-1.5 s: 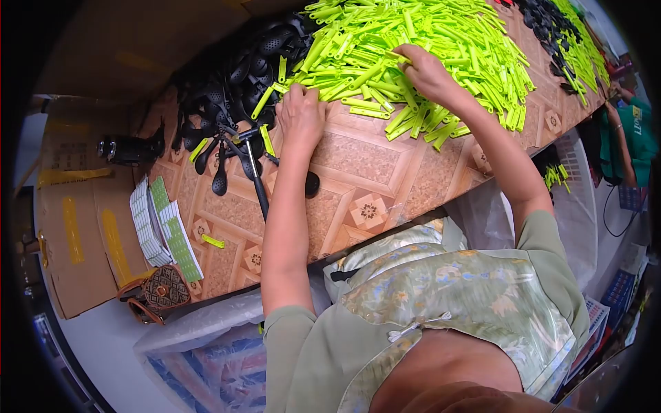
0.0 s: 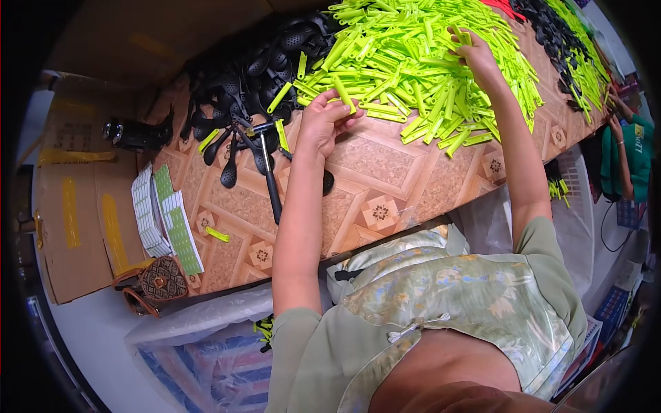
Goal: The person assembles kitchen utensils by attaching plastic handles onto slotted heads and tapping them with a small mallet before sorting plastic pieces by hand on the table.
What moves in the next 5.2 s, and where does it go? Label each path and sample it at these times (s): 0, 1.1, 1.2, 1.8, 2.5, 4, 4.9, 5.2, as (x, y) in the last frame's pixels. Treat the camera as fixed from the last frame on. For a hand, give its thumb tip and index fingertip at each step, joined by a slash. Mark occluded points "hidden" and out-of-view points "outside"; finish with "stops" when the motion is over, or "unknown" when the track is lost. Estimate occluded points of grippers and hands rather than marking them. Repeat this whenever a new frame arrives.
lime green plastic handle: (344, 94) (327, 109) (312, 114) (338, 85) (351, 127) (345, 141) stops
lime green plastic handle: hidden hidden hidden hidden hidden hidden (362, 51) (366, 165)
lime green plastic handle: hidden hidden hidden hidden (365, 144) (366, 160) stops
left hand: (349, 105)/(347, 93) (339, 115)/(334, 116) (324, 112)/(317, 114) (349, 86)/(344, 79) (357, 139)/(353, 123) (304, 101)/(304, 95) (303, 106)/(302, 101) (313, 103)/(303, 93)
right hand: (455, 44)/(451, 30) (363, 44)/(356, 31) (365, 45)/(360, 35) (374, 39)/(364, 31) (352, 131)/(347, 112) (358, 48)/(362, 50) (361, 70)/(364, 64) (377, 158)/(375, 148)

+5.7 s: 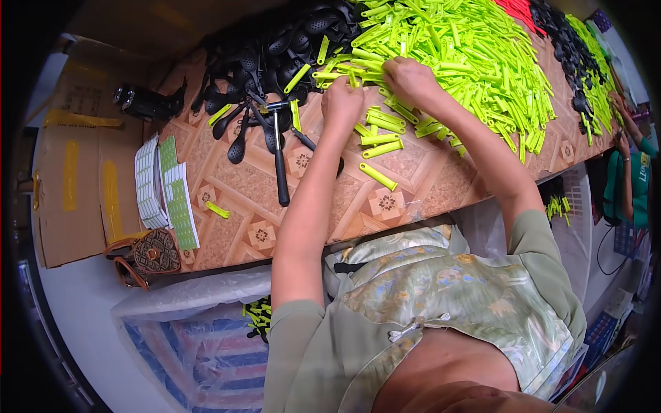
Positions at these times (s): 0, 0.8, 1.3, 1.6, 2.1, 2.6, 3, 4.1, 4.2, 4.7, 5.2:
lime green plastic handle: (353, 81) (335, 101) hidden hidden hidden hidden hidden hidden hidden hidden hidden
lime green plastic handle: hidden (398, 81) (434, 45) (462, 39) hidden hidden hidden hidden hidden hidden hidden
lime green plastic handle: hidden hidden hidden hidden (355, 77) (373, 132) (373, 132) hidden hidden hidden hidden
left hand: (359, 91)/(352, 85) (342, 98)/(341, 91) (366, 79)/(361, 61) (358, 72)/(358, 72) (350, 81)/(351, 69) (333, 94)/(330, 86) (343, 82)/(342, 80) (367, 117)/(360, 101) (379, 134)/(369, 113) (385, 141)/(372, 116) (382, 139)/(370, 116)
right hand: (386, 75)/(393, 73) (400, 85)/(399, 87) (422, 54)/(425, 60) (471, 43)/(479, 34) (372, 66)/(373, 61) (431, 27)/(431, 24) (380, 122)/(376, 115) (372, 86)/(370, 77) (381, 41)/(380, 34) (443, 43)/(446, 41) (390, 3)/outside

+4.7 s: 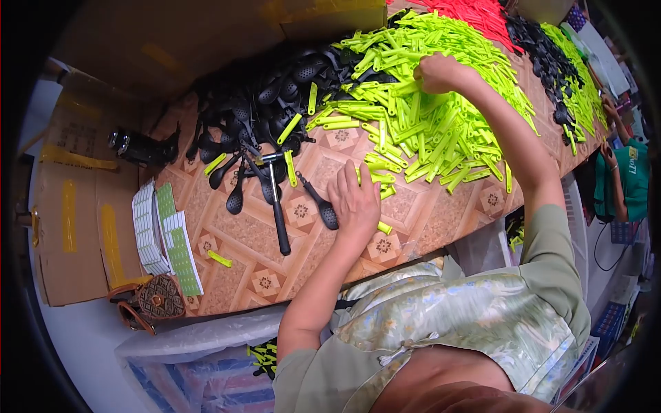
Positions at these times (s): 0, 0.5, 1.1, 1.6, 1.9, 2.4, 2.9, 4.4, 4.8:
left hand: (378, 187)/(364, 165) (375, 186)/(363, 165) (376, 185)/(363, 165) (375, 183)/(363, 164) (375, 184)/(364, 164) (376, 184)/(362, 164) (376, 184)/(363, 165) (354, 92)/(349, 85) (352, 97)/(360, 91)
right hand: (427, 83)/(429, 80) (374, 44)/(353, 32) (424, 57)/(434, 55) (408, 52)/(416, 46) (434, 96)/(436, 84) (431, 52)/(452, 31) (403, 92)/(392, 68) (442, 72)/(438, 71) (394, 85)/(386, 79)

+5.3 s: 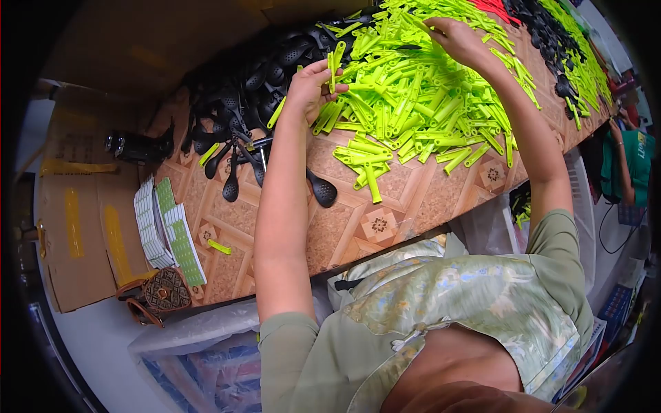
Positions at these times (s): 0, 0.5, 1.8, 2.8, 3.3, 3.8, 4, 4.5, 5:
lime green plastic handle: hidden hidden hidden hidden (298, 96) (321, 79) (326, 139) hidden hidden
left hand: (330, 69)/(337, 61) (325, 70)/(326, 61) (324, 106)/(336, 99) (321, 96)/(315, 89) (305, 100)/(294, 95) (332, 82)/(329, 73) (331, 125)/(333, 116) (352, 167)/(352, 153) (299, 101)/(297, 101)
right hand: (428, 31)/(427, 23) (431, 29)/(428, 33) (441, 54)/(443, 50) (438, 45)/(439, 38) (350, 88)/(344, 83) (357, 79)/(356, 70) (353, 125)/(351, 116) (344, 78)/(340, 67) (380, 172)/(375, 161)

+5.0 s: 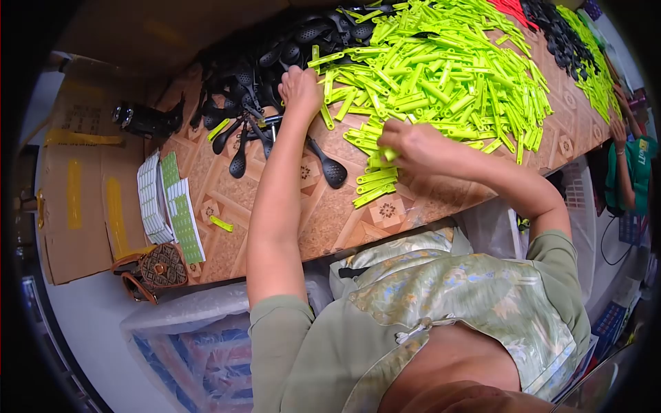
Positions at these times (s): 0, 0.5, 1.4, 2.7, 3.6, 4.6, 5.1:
lime green plastic handle: (389, 154) (396, 166) stops
left hand: (315, 81)/(313, 81) (312, 59)/(309, 58) (332, 109)/(318, 106) (357, 90)/(349, 89) (352, 124)/(349, 117) (392, 95)/(392, 78) (370, 68)/(367, 59)
right hand: (393, 156)/(389, 145) (320, 67)/(324, 66) (340, 92)/(329, 84) (372, 90)/(371, 85) (387, 154)/(374, 140) (472, 28)/(471, 17) (427, 29)/(430, 22)

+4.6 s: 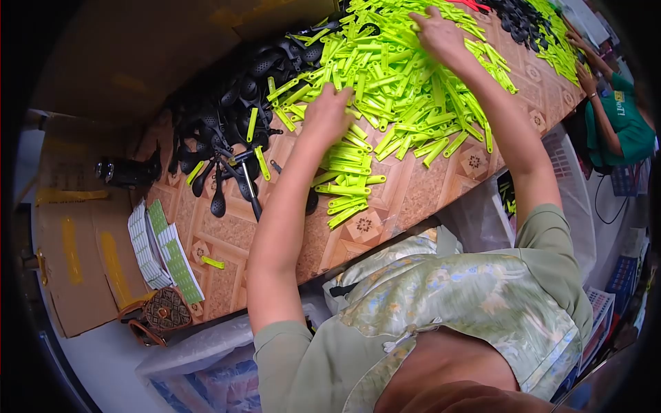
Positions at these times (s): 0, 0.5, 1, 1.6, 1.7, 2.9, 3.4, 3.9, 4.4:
lime green plastic handle: hidden hidden (324, 166) (325, 179) (325, 179) (325, 179) (325, 179) (325, 179) hidden
left hand: (348, 112)/(345, 96) (322, 90)/(318, 81) (331, 171)/(329, 153) (313, 115)/(302, 94) (312, 113)/(303, 101) (302, 65)/(303, 58) (268, 111)/(265, 95) (321, 118)/(324, 103) (401, 85)/(396, 67)
right hand: (417, 26)/(414, 15) (371, 39)/(373, 31) (369, 101)/(373, 90) (377, 53)/(371, 46) (384, 47)/(383, 42) (308, 53)/(308, 47) (356, 44)/(355, 44) (388, 66)/(380, 71) (426, 75)/(423, 67)

